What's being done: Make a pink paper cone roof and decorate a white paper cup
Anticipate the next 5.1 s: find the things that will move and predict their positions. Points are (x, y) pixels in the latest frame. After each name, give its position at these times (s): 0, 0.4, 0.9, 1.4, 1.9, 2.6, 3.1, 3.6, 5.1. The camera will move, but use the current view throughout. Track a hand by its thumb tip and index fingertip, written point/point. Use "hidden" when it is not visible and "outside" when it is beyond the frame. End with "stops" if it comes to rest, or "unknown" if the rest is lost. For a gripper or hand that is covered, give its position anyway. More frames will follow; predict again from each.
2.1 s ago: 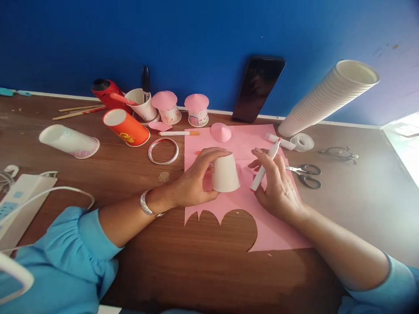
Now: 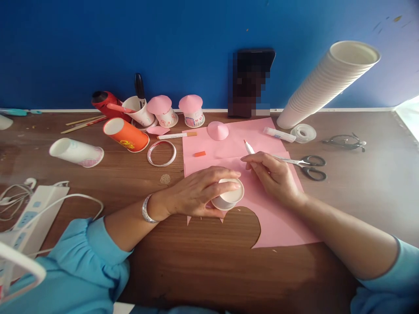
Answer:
white paper cup with red window drawings: (228, 193) (220, 172) (216, 163) (223, 177) stops
white marker with red ends: (251, 150) (252, 152) (251, 159) (251, 160) (244, 160) (235, 160) (237, 162) (234, 157) (239, 151)
red marker cap: (199, 154) (200, 154) (202, 154) (203, 154) (200, 155) (212, 155) (217, 158) (215, 154) (221, 141)
white marker with orange-brown ends: (172, 136) (172, 136) (172, 136) (172, 136) (172, 136) (172, 136) (172, 136) hidden (255, 170)
orange-brown marker cap: (192, 133) (192, 133) (192, 133) (192, 133) (192, 133) (192, 133) (192, 133) hidden (208, 171)
left hand: (226, 215)/(239, 189) (226, 197)/(224, 154) (225, 189)/(217, 142) (203, 155)/(203, 140) (205, 157)/(203, 154) (215, 159)/(215, 155) (218, 162)/(220, 159) (188, 143)/(198, 134) (223, 177)/(226, 167)
right hand: (255, 162)/(242, 162) (254, 163)/(250, 149) (250, 164)/(248, 159) (248, 163)/(246, 159) (248, 163)/(237, 158) (247, 163)/(234, 156) (243, 162)/(236, 162) (249, 161)/(232, 150) (263, 177)/(255, 167)

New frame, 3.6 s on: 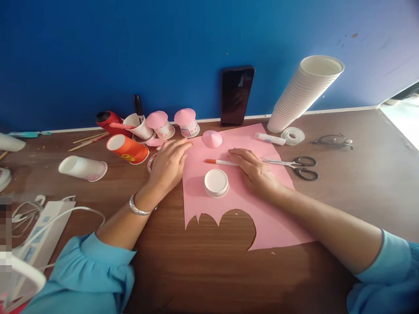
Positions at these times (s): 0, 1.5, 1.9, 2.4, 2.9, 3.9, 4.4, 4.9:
white paper cup with red window drawings: (216, 183) (216, 183) (216, 183) (216, 183) (210, 174) (204, 172) (203, 164) (205, 166)
red marker cap: (210, 161) (216, 148) stops
white marker with orange-brown ends: hidden (239, 175) (269, 142) (258, 152) (263, 150) (235, 176) (242, 211) (233, 205)
orange-brown marker cap: hidden (199, 178) (185, 151) (185, 156) stops
left hand: (184, 152)/(193, 144) (213, 183)/(216, 174) (191, 153)/(194, 153) (195, 176)/(207, 153) (219, 189)/(216, 166) (219, 200)/(222, 173) (218, 186)/(211, 154) (220, 186)/(210, 165)
right hand: (243, 166)/(225, 156) (247, 180)/(241, 172) (281, 147)/(282, 148) (265, 142)/(264, 148) (263, 152)/(269, 147) (235, 181)/(230, 181) (227, 202)/(221, 202) (222, 200)/(213, 196)

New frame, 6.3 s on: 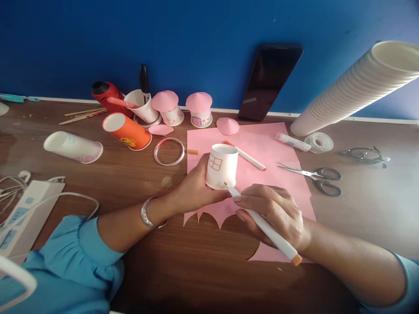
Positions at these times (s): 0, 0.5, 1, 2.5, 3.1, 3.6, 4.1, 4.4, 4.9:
right hand: (241, 207)/(237, 203) (240, 205)/(236, 200) (237, 205)/(235, 202) (240, 209)/(235, 207) (240, 203)/(236, 203) (240, 214)/(235, 213) (238, 207)/(235, 207) (237, 209)/(234, 207) (236, 215)/(233, 212)

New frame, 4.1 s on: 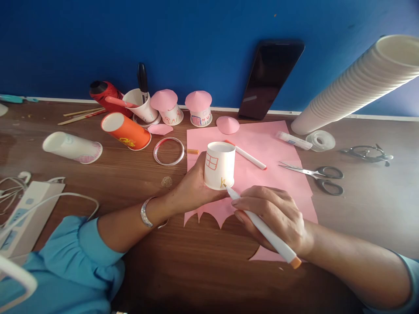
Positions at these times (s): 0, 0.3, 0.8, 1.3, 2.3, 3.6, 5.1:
left hand: (237, 194)/(223, 162) (237, 193)/(223, 163) (236, 195)/(222, 162) (235, 195)/(221, 163) (235, 197)/(222, 165) (227, 196)/(219, 162) (234, 192)/(220, 159)
right hand: (239, 207)/(235, 207) (238, 209)/(235, 207) (237, 215)/(233, 212) (238, 212)/(233, 209) (238, 213)/(232, 208) (244, 218)/(238, 211) (237, 217)/(230, 211)

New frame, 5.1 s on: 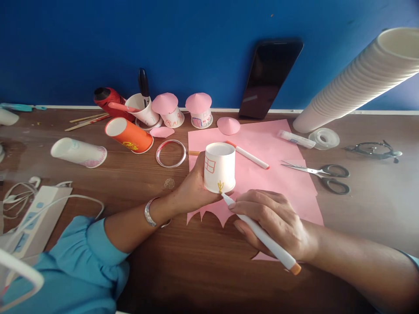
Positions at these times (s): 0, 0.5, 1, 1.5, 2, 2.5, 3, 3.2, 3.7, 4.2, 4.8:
white paper cup with red window drawings: (220, 167) (220, 168) (216, 165) (214, 161) (217, 163) (214, 165) (215, 161) stops
white marker with orange-brown ends: (261, 233) (267, 231) (274, 229) (275, 216) (279, 221) (269, 227) (269, 214) (267, 212) stops
left hand: (237, 193)/(222, 160) (238, 194)/(222, 159) (229, 202)/(220, 165) (225, 193)/(229, 163) (218, 188)/(229, 160) (221, 199)/(223, 161) (224, 195)/(224, 158) (231, 195)/(226, 166) (230, 190)/(219, 157) (225, 187)/(223, 156) (225, 189)/(222, 158)
right hand: (240, 218)/(233, 212) (243, 216)/(234, 211) (249, 216)/(243, 207) (253, 206)/(249, 198) (255, 213)/(251, 201) (249, 224)/(242, 213) (251, 208)/(244, 198) (250, 206)/(241, 197) (249, 204)/(240, 197) stops

